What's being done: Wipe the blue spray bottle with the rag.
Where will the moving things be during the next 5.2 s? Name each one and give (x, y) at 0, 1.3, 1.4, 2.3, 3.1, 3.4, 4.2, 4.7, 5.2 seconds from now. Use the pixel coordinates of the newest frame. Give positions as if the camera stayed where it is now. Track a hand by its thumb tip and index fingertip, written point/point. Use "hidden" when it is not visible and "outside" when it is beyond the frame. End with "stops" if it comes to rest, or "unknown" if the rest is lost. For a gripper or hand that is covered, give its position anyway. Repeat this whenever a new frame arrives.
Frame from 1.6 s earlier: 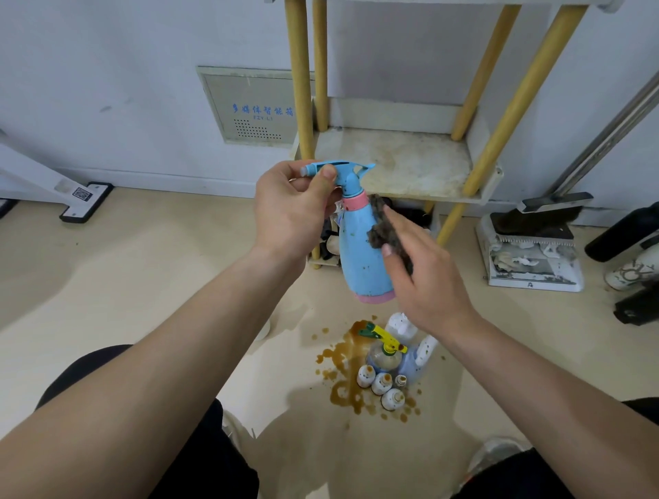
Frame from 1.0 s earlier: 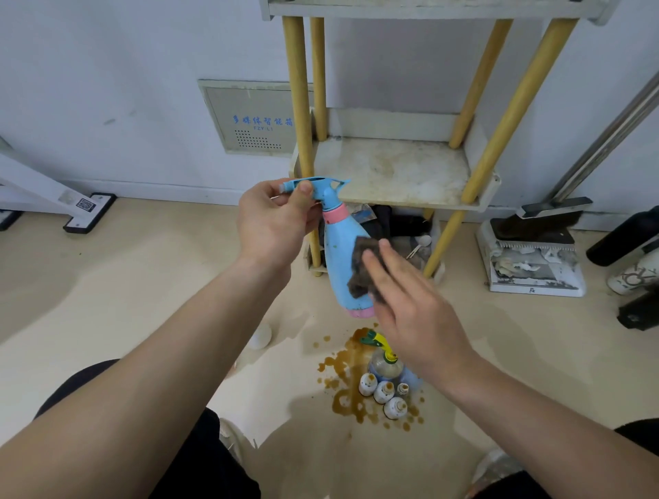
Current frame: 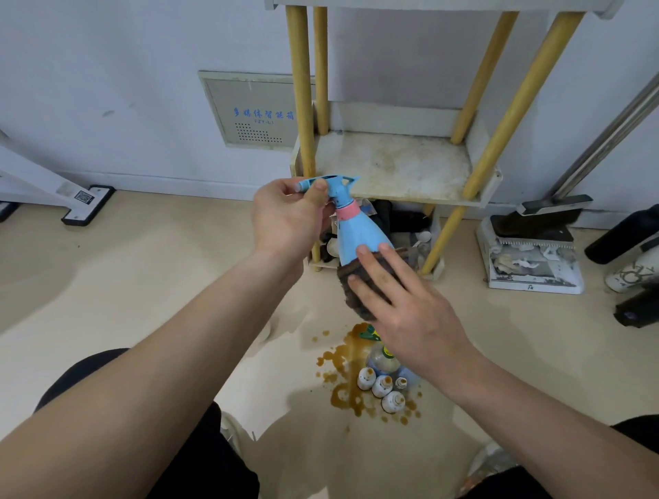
blue spray bottle with pink trigger: (358, 241) (386, 282) (392, 280) (389, 290) (386, 294) (393, 271) (389, 219) (381, 220) (382, 227)
dark brown rag: (360, 283) (399, 243) (399, 229) (383, 243) (396, 250) (422, 227) (408, 206) stops
left hand: (319, 183)/(317, 188) (351, 214)/(345, 217) (360, 223)/(354, 227) (353, 212)/(355, 218) (360, 215)/(356, 223) (356, 224)/(365, 223) (394, 239)/(399, 204) (395, 257)/(375, 184) (402, 268)/(378, 182)
right hand: (378, 306)/(361, 277) (408, 243)/(405, 226) (406, 232)/(405, 214) (396, 254)/(380, 235) (365, 265)/(390, 235) (384, 238)/(415, 214) (422, 225)/(414, 183) (415, 225)/(407, 183) (412, 229)/(412, 189)

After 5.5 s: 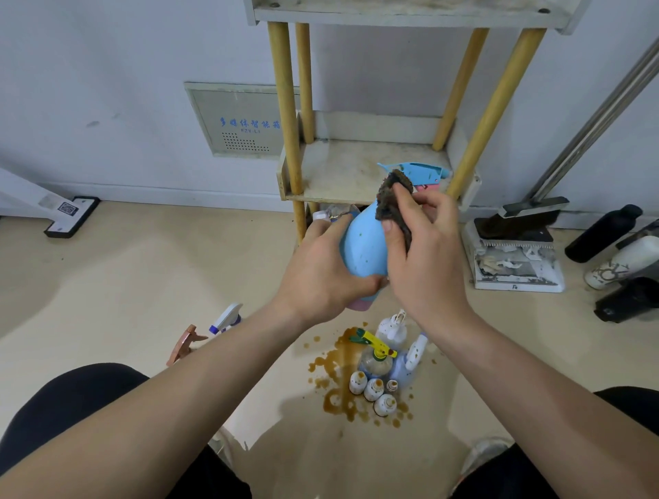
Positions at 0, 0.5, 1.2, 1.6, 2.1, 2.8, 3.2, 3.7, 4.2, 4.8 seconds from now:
blue spray bottle with pink trigger: (369, 233) (377, 225) (380, 227) (377, 225) (348, 203) (348, 196) (344, 191) (352, 189) (367, 195) (373, 202)
dark brown rag: (392, 202) (416, 187) (432, 176) (420, 183) (361, 228) (392, 240) (359, 218) (392, 230) (393, 187) (367, 227)
left hand: (383, 280)/(359, 213) (384, 272)/(362, 208) (377, 280)/(363, 211) (375, 275)/(361, 208) (361, 254)/(340, 198) (332, 235)/(338, 194) (361, 244)/(335, 199) (353, 229)/(331, 193) (361, 242)/(342, 193) (365, 262)/(347, 206)
right hand: (390, 221)/(400, 186) (418, 200)/(418, 173) (439, 195)/(440, 164) (429, 200)/(422, 173) (377, 242)/(363, 216) (400, 228)/(391, 191) (384, 246)/(364, 208) (400, 233)/(390, 188) (420, 212)/(399, 178) (395, 238)/(368, 218)

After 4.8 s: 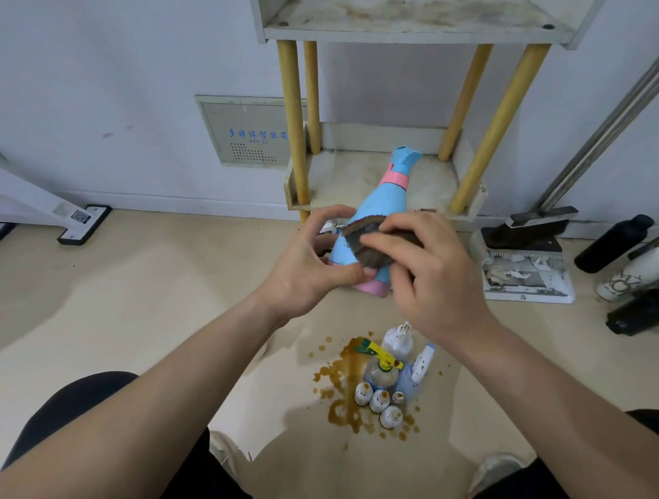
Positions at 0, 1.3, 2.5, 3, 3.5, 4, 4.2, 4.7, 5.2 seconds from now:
blue spray bottle with pink trigger: (379, 214) (349, 263) (341, 269) (339, 271) (336, 269) (346, 267) (358, 269) (379, 249) (342, 250)
dark brown rag: (373, 239) (392, 252) (386, 231) (377, 240) (363, 256) (385, 263) (397, 252) (419, 238) (387, 259)
left hand: (371, 274)/(353, 218) (369, 245)/(312, 182) (379, 280)/(364, 222) (375, 280)/(364, 225) (374, 282)/(360, 234) (365, 250)/(333, 213) (371, 251)/(344, 215) (345, 240)/(336, 212) (359, 244)/(339, 210)
right hand: (401, 250)/(374, 230) (395, 254)/(380, 225) (408, 240)/(373, 224) (403, 250)/(366, 231) (392, 261)/(353, 242) (391, 247)/(382, 211) (404, 230)/(390, 201) (424, 225)/(406, 189) (397, 245)/(389, 200)

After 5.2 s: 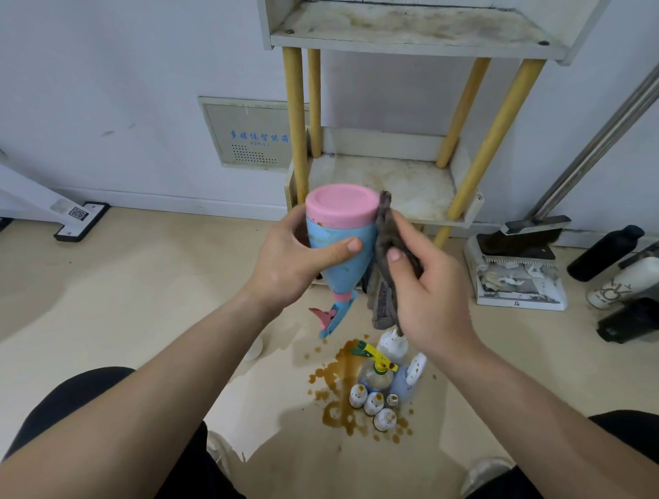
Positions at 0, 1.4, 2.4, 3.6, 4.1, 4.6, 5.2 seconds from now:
blue spray bottle with pink trigger: (342, 252) (347, 264) (363, 256) (371, 251) (375, 242) (363, 230) (365, 229)
dark brown rag: (386, 262) (410, 254) (435, 249) (407, 226) (400, 213) (385, 215) (393, 214)
left hand: (359, 246)/(340, 214) (343, 285)/(324, 232) (320, 264)/(317, 249) (340, 252)/(324, 234) (347, 245)/(331, 234) (332, 233)/(327, 238) (330, 237)/(333, 231)
right hand: (396, 249)/(389, 205) (367, 286)/(387, 226) (397, 288)/(406, 215) (419, 224)/(408, 215) (412, 223)/(404, 206) (396, 233)/(396, 203) (403, 230)/(401, 200)

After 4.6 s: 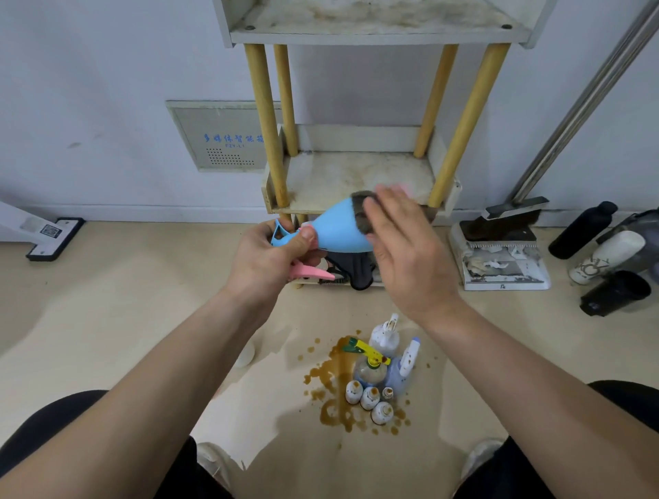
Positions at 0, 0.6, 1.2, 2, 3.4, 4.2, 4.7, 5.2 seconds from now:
blue spray bottle with pink trigger: (341, 227) (343, 226) (341, 228) (354, 234) (368, 226) (372, 236) (381, 206) (354, 225)
dark brown rag: (362, 210) (370, 209) (368, 211) (386, 209) (401, 188) (375, 213) (360, 228) (379, 198)
left hand: (310, 233)/(305, 238) (308, 237)/(311, 230) (314, 243)/(318, 241) (275, 250)/(318, 232) (315, 234)/(320, 223) (334, 244)/(338, 242) (312, 235)/(324, 236) (312, 233)/(323, 239)
right hand: (375, 228)/(372, 198) (381, 224)/(377, 194) (369, 252)/(364, 197) (383, 241)/(376, 196) (415, 199)/(409, 175) (353, 246)/(345, 228) (361, 247)/(343, 219) (383, 218)/(374, 191)

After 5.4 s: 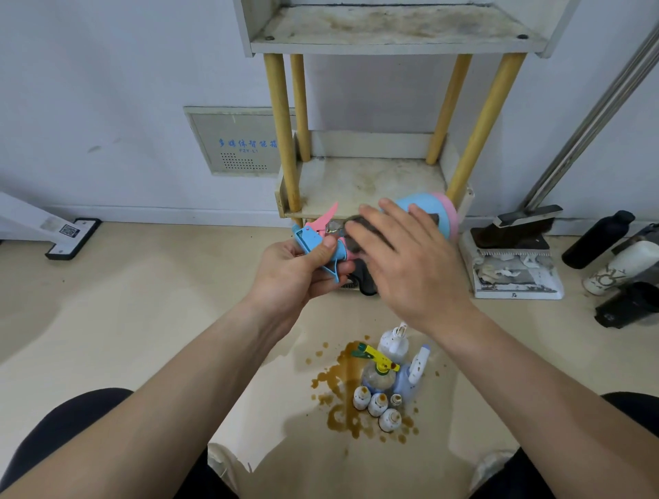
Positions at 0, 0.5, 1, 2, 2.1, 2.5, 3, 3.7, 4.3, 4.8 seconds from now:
blue spray bottle with pink trigger: (391, 216) (391, 212) (362, 225) (350, 289) (342, 291) (328, 307) (325, 325) (331, 310) (345, 301) (335, 305)
dark brown rag: (364, 231) (364, 245) (353, 256) (377, 285) (383, 275) (364, 273) (377, 301) (352, 294) (353, 259) (381, 252)
left hand: (331, 241)/(341, 247) (326, 239)/(339, 249) (313, 224)/(312, 231) (320, 244)/(326, 233) (317, 242)/(321, 232) (316, 263)/(321, 254) (319, 272)/(313, 251) (339, 274)/(324, 247) (309, 250)/(314, 239) (297, 249)/(306, 241)
right hand: (370, 248)/(356, 221) (364, 249)/(351, 235) (362, 244)/(352, 228) (364, 262)/(355, 254) (377, 241)/(371, 229) (341, 250)/(338, 235) (344, 285)/(334, 268) (329, 272)/(325, 263) (357, 255)/(353, 230) (375, 245)/(371, 235)

